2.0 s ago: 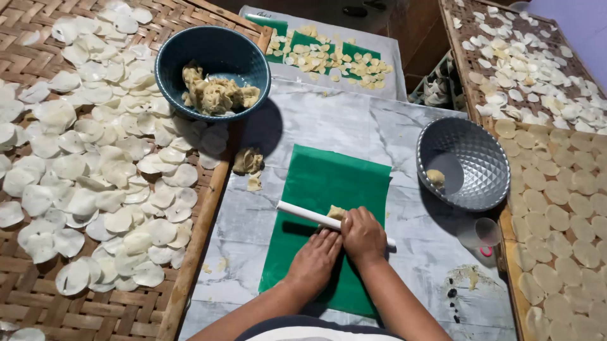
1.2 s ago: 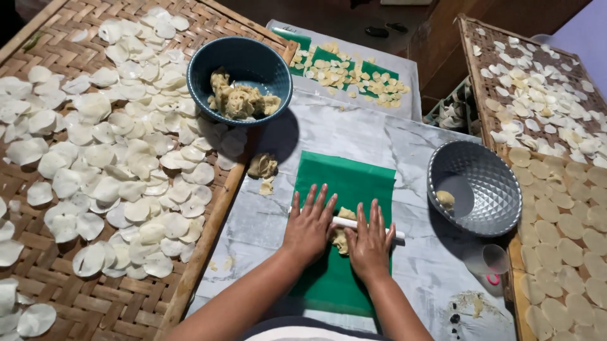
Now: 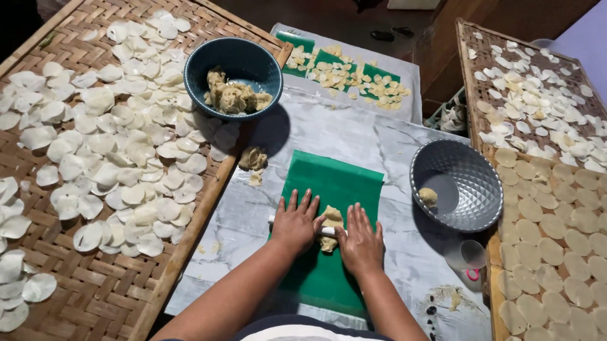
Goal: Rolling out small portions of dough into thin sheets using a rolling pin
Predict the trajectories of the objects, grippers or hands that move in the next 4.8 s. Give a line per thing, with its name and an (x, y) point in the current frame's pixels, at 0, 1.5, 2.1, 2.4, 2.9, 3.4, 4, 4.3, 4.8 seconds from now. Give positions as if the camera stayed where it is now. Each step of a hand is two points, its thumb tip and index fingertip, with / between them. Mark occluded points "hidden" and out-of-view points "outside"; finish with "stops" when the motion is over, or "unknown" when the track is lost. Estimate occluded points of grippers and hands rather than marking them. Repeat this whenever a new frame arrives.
white rolling pin: (326, 230) (323, 189) (300, 179) (311, 169) (315, 188) (321, 255) (339, 240) (359, 211) (327, 240)
piece of yellow dough: (331, 228) (324, 217) (319, 222) (318, 221) (332, 238) (332, 238) (332, 238) (334, 231) (320, 238)
green plastic sheet: (327, 233) (327, 233) (327, 233) (327, 233) (327, 233) (327, 233) (327, 233) (329, 238) (317, 241)
left hand: (323, 219)/(317, 199) (325, 251)/(335, 231) (326, 254)/(333, 237) (323, 250)/(330, 234) (306, 198)/(309, 190) (309, 248)/(308, 225) (323, 222)/(324, 201) (326, 268)/(346, 252) (312, 219)/(316, 195)
right hand: (336, 228)/(350, 208) (330, 204)/(345, 208) (320, 194)/(324, 188) (320, 190)/(330, 193) (330, 214)/(338, 204) (329, 269)/(348, 269) (359, 237)/(363, 250) (383, 222)/(375, 241) (346, 232)/(356, 243)

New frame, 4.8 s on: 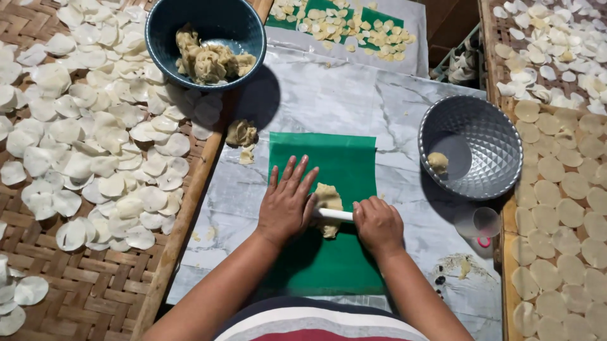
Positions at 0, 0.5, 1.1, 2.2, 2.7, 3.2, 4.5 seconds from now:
white rolling pin: (333, 215) (325, 212) (326, 212) (330, 196) (322, 197) (323, 206) (323, 233)
left hand: (315, 194)/(319, 168) (309, 196)/(307, 166) (306, 191)/(302, 166) (301, 174)/(302, 148) (300, 174)/(295, 149) (305, 185)/(298, 159) (300, 212)/(297, 185)
right hand: (353, 205)/(364, 215) (345, 205)/(358, 181) (345, 201)/(360, 180) (345, 208)/(353, 181) (337, 197)/(355, 173) (340, 205)/(360, 181) (346, 222)/(357, 230)

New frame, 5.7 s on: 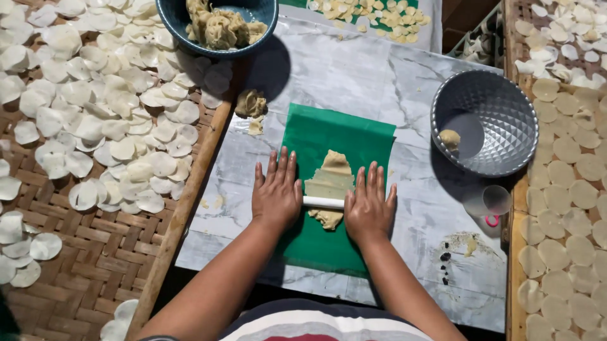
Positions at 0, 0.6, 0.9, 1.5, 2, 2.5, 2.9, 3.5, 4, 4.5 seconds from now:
white rolling pin: (323, 203) (329, 198) (325, 217) (324, 207) (328, 209) (327, 203) (328, 199) (330, 195) (328, 204) (331, 181)
left hand: (300, 182)/(293, 155) (310, 175)/(301, 148) (306, 195)/(302, 166) (307, 163)/(298, 135) (309, 178)/(303, 146) (310, 168)/(303, 139) (313, 162)/(305, 135) (311, 160)/(304, 132) (310, 181)/(304, 154) (315, 127)/(304, 102)
right hand: (348, 193)/(362, 169) (342, 209)/(356, 196) (346, 219)/(362, 197) (346, 185)/(365, 162) (352, 200)/(365, 214) (354, 186)/(372, 164) (350, 177)/(367, 156) (356, 176)/(374, 156) (349, 199)/(368, 175) (350, 147)/(370, 128)

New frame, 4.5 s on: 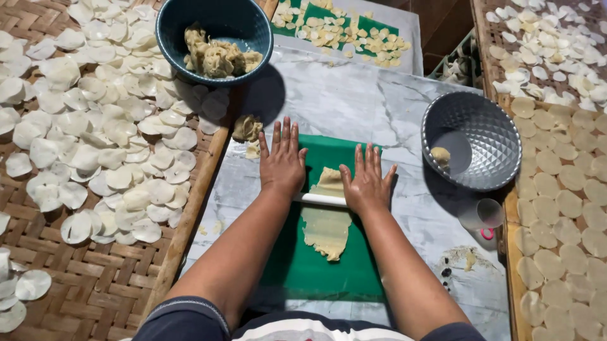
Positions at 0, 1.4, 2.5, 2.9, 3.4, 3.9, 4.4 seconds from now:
white rolling pin: (324, 200) (323, 217) (327, 231) (332, 208) (321, 201) (319, 201) (320, 207)
left hand: (306, 149)/(294, 126) (305, 188)/(297, 164) (306, 229)/(302, 199) (294, 205)/(301, 196) (303, 202)/(298, 174) (301, 213)/(297, 182) (299, 195)/(297, 180)
right hand: (341, 166)/(358, 148) (344, 197)/(357, 176) (349, 236)/(358, 210) (365, 224)/(361, 203) (336, 218)/(353, 189) (336, 225)/(354, 194) (348, 224)/(344, 207)

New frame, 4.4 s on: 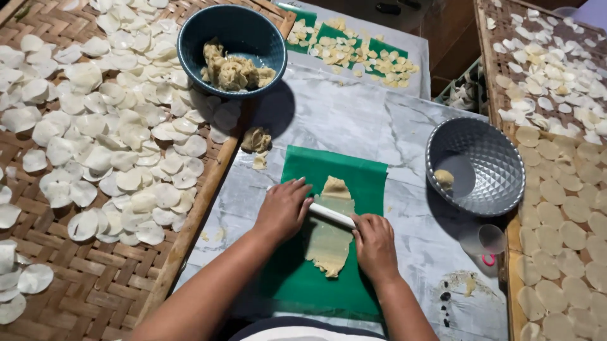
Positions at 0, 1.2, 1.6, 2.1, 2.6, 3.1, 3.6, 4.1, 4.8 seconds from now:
white rolling pin: (329, 214) (345, 204) (337, 205) (334, 201) (335, 197) (336, 212) (335, 209) (329, 220) (328, 227)
left hand: (309, 201)/(308, 187) (324, 189)/(330, 165) (319, 188)/(312, 164) (319, 182)/(311, 157) (319, 174)/(310, 151) (316, 199)/(312, 175) (318, 187)/(317, 161) (308, 200)/(305, 176) (306, 224)/(305, 195)
right hand: (356, 234)/(353, 216) (379, 224)/(367, 204) (351, 211)/(364, 184) (351, 200)/(367, 178) (351, 193)/(369, 172) (347, 226)/(367, 201) (355, 222)/(357, 209) (349, 212)/(357, 192) (345, 243)/(351, 220)

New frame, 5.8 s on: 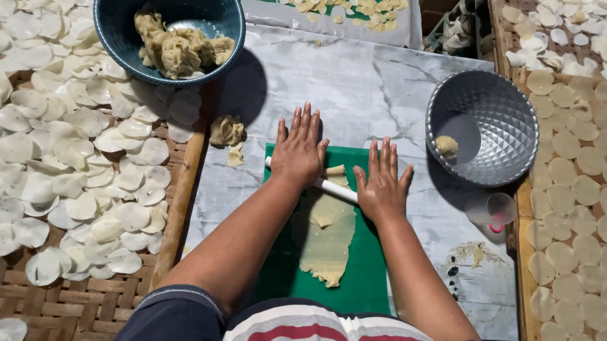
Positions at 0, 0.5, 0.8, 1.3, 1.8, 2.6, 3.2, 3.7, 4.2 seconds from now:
white rolling pin: (328, 186) (325, 219) (319, 221) (310, 193) (312, 241) (324, 173) (327, 219) (346, 170) (337, 176)
left hand: (328, 140)/(316, 113) (305, 207)/(296, 177) (296, 221)/(290, 191) (280, 161)/(268, 131) (285, 252)/(278, 218) (304, 135)/(294, 108) (327, 167)/(334, 142) (306, 138)/(313, 104) (313, 160)/(312, 129)
right hand: (355, 167)/(374, 143) (349, 233)/(348, 217) (336, 225)/(340, 192) (322, 163)/(333, 129) (336, 268)/(350, 235) (343, 154)/(362, 127) (358, 239)/(360, 225) (381, 197)/(382, 180) (348, 185)/(361, 154)

